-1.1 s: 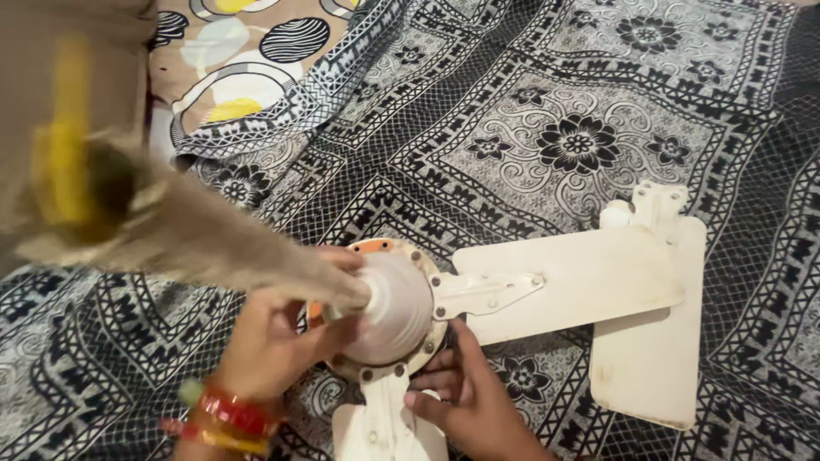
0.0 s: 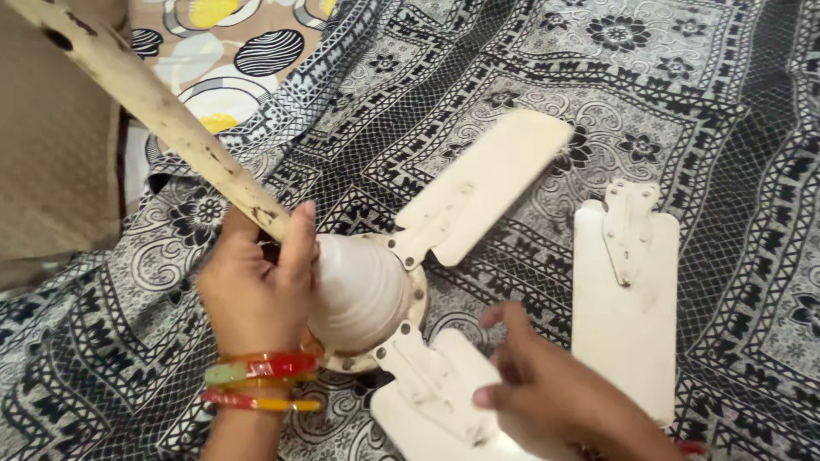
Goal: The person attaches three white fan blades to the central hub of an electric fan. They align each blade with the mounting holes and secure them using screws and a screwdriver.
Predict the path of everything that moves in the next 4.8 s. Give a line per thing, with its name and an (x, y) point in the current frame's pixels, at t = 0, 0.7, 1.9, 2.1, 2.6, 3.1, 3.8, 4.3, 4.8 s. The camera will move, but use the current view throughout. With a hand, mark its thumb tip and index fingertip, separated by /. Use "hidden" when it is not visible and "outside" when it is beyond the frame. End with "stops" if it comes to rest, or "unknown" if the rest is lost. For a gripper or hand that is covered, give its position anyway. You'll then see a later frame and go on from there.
fan downrod with white canopy: (282, 228) (317, 243) (284, 267) (214, 237) (225, 259) (263, 242) stops
fan motor hub with two attached blades: (365, 314) (377, 315) (388, 309) (388, 309) (388, 309) (398, 318) (380, 309) (382, 293) (382, 293)
left hand: (307, 207)/(292, 226) (343, 230)/(336, 256) (248, 227)/(253, 245) (194, 195)/(188, 214) (251, 237)/(231, 227) (344, 278)/(339, 274) (456, 241)/(460, 236) (441, 233)/(440, 205) (501, 223)/(494, 204)
right hand: (476, 396)/(480, 338) (492, 433)/(456, 312) (476, 422)/(464, 308) (473, 417)/(465, 309) (475, 364)/(463, 311) (458, 410)/(465, 314) (456, 361)/(458, 347) (434, 369)/(437, 359) (460, 343)/(460, 331)

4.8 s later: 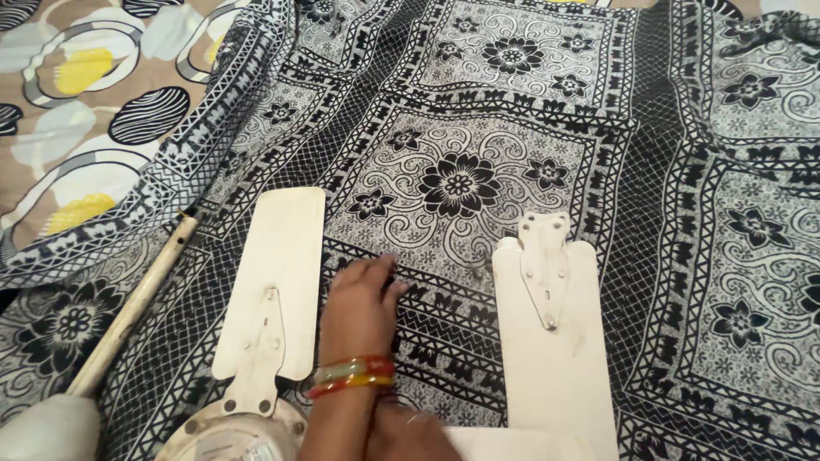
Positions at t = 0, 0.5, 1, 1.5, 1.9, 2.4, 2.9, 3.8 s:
fan motor hub with two attached blades: (237, 444) (237, 444) (237, 444) (237, 444) (237, 444) (219, 420) (177, 404) (107, 408)
stack of loose white fan blades: (553, 343) (590, 310) (609, 298) (564, 303) stops
left hand: (399, 283)/(390, 261) (395, 263)/(394, 257) (395, 259)/(392, 254) (434, 341)/(434, 320) (433, 346)/(435, 327) (336, 312)/(257, 274) (219, 332)/(82, 295) (37, 377)/(77, 357)
right hand: (370, 433)/(369, 418) (505, 381)/(518, 359) (558, 354)/(576, 336) (445, 334)/(436, 335) (441, 337)/(437, 341) (429, 390)/(439, 387) (406, 392)/(414, 391) (428, 430)/(437, 426)

